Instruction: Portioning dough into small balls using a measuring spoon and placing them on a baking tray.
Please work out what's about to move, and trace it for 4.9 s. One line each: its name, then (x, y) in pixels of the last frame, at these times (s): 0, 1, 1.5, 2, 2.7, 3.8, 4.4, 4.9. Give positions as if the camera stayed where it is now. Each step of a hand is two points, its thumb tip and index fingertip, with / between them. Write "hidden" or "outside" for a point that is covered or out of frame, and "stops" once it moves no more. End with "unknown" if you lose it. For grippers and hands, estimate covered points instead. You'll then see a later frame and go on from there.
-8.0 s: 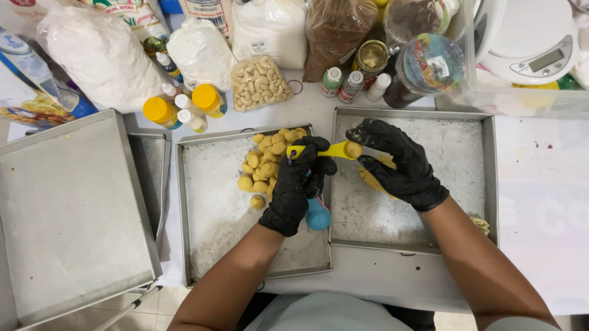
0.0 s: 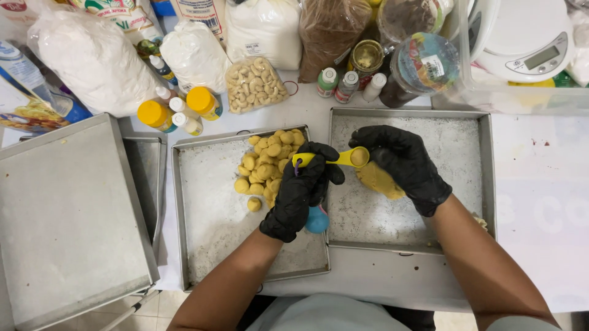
yellow and blue measuring spoon set: hidden hidden hidden (345, 160) (332, 157) (325, 157) stops
small yellow dough ball: (359, 157) (349, 144) (266, 128) (246, 145) stops
right hand: (370, 151)/(360, 135) (349, 151)/(354, 139) (270, 131)/(265, 120) (318, 84)/(306, 75) (373, 144)/(364, 131) (332, 174)/(331, 162) (382, 138)/(385, 131) (414, 142)/(407, 136)

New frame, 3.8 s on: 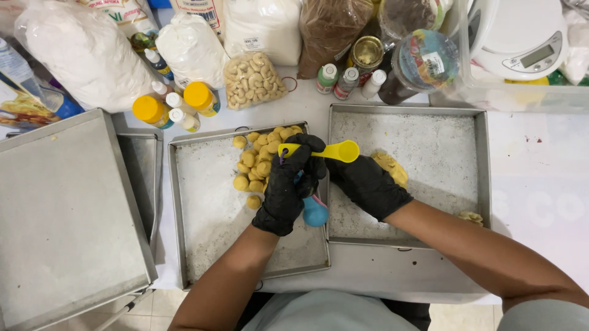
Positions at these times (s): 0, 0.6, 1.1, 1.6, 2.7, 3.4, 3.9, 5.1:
yellow and blue measuring spoon set: (319, 153) (320, 152) (321, 156) (322, 156) (323, 156) (329, 157) stops
large lump of yellow dough: (388, 169) (388, 169) (388, 169) (381, 177) (364, 162) stops
small yellow dough ball: hidden hidden hidden hidden hidden (377, 130) (381, 137) (367, 147)
left hand: (302, 147)/(315, 147) (306, 150)/(318, 148) (309, 150)/(324, 151) (308, 150)/(323, 149) (312, 151)/(326, 149) (317, 149)/(330, 147) (320, 149)/(333, 147) (323, 150)/(337, 147)
right hand: (326, 170)/(324, 159) (376, 134)/(379, 127) (407, 138)/(400, 133) (375, 195)/(377, 155) (365, 174)/(354, 138) (364, 140)/(361, 131) (382, 149)/(371, 122) (350, 155)/(349, 139)

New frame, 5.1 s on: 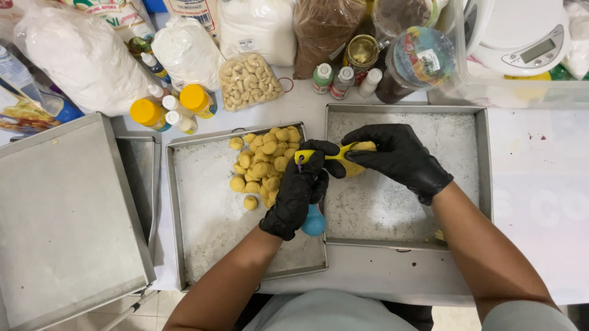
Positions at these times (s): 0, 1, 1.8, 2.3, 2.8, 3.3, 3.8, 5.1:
small yellow dough ball: (363, 147) (354, 152) (356, 150) (356, 153) (349, 147) (354, 151) hidden (356, 150)
right hand: (345, 154)/(345, 139) (347, 155)/(347, 147) (352, 157)/(350, 137) (353, 163)/(356, 140) (379, 139)/(380, 131) (368, 147)/(371, 140) (356, 164)/(355, 159) (362, 157)/(364, 147)

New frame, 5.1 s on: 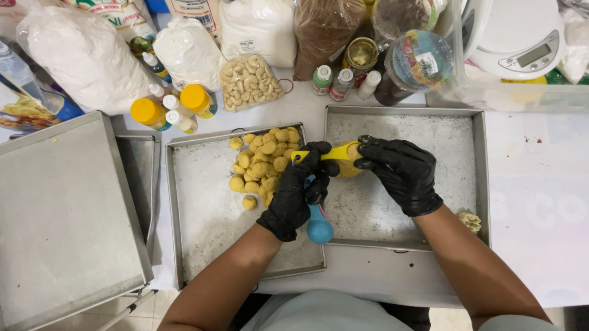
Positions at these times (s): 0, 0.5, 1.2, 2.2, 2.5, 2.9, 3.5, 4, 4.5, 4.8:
yellow and blue measuring spoon set: (326, 155) (317, 146) (334, 160) (338, 165) (324, 154) (319, 152) (331, 159) (323, 156) (329, 159) (331, 161)
small yellow dough ball: (354, 150) (343, 141) (363, 156) (365, 165) (351, 149) (346, 147) (357, 155) (352, 156) (360, 161) (362, 163)
right hand: (361, 157)/(362, 147) (360, 151)/(368, 140) (352, 163)/(356, 142) (364, 150)/(375, 121) (363, 151)/(378, 118) (364, 151)/(363, 146) (351, 162)/(353, 142) (361, 161)/(352, 147) (364, 163)/(359, 142) (358, 176)/(362, 146)

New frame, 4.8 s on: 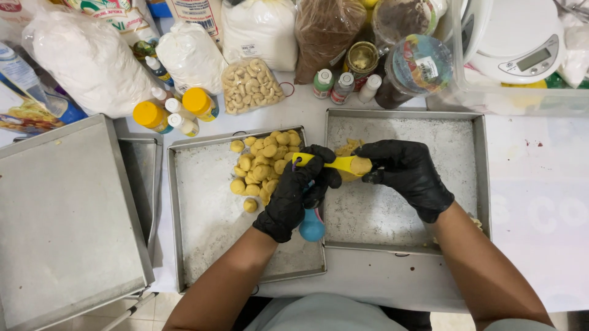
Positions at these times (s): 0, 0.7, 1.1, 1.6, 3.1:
small yellow dough ball: (361, 165) (362, 168) (360, 167) (367, 152) (355, 159)
left hand: (312, 152)/(326, 150) (314, 157)/(328, 155) (314, 167)/(328, 164) (313, 160)/(328, 158) (316, 155)/(330, 155)
right hand: (357, 179)/(361, 149) (361, 184)/(359, 153) (355, 173)/(355, 157) (360, 156)/(365, 143) (359, 160)/(358, 136)

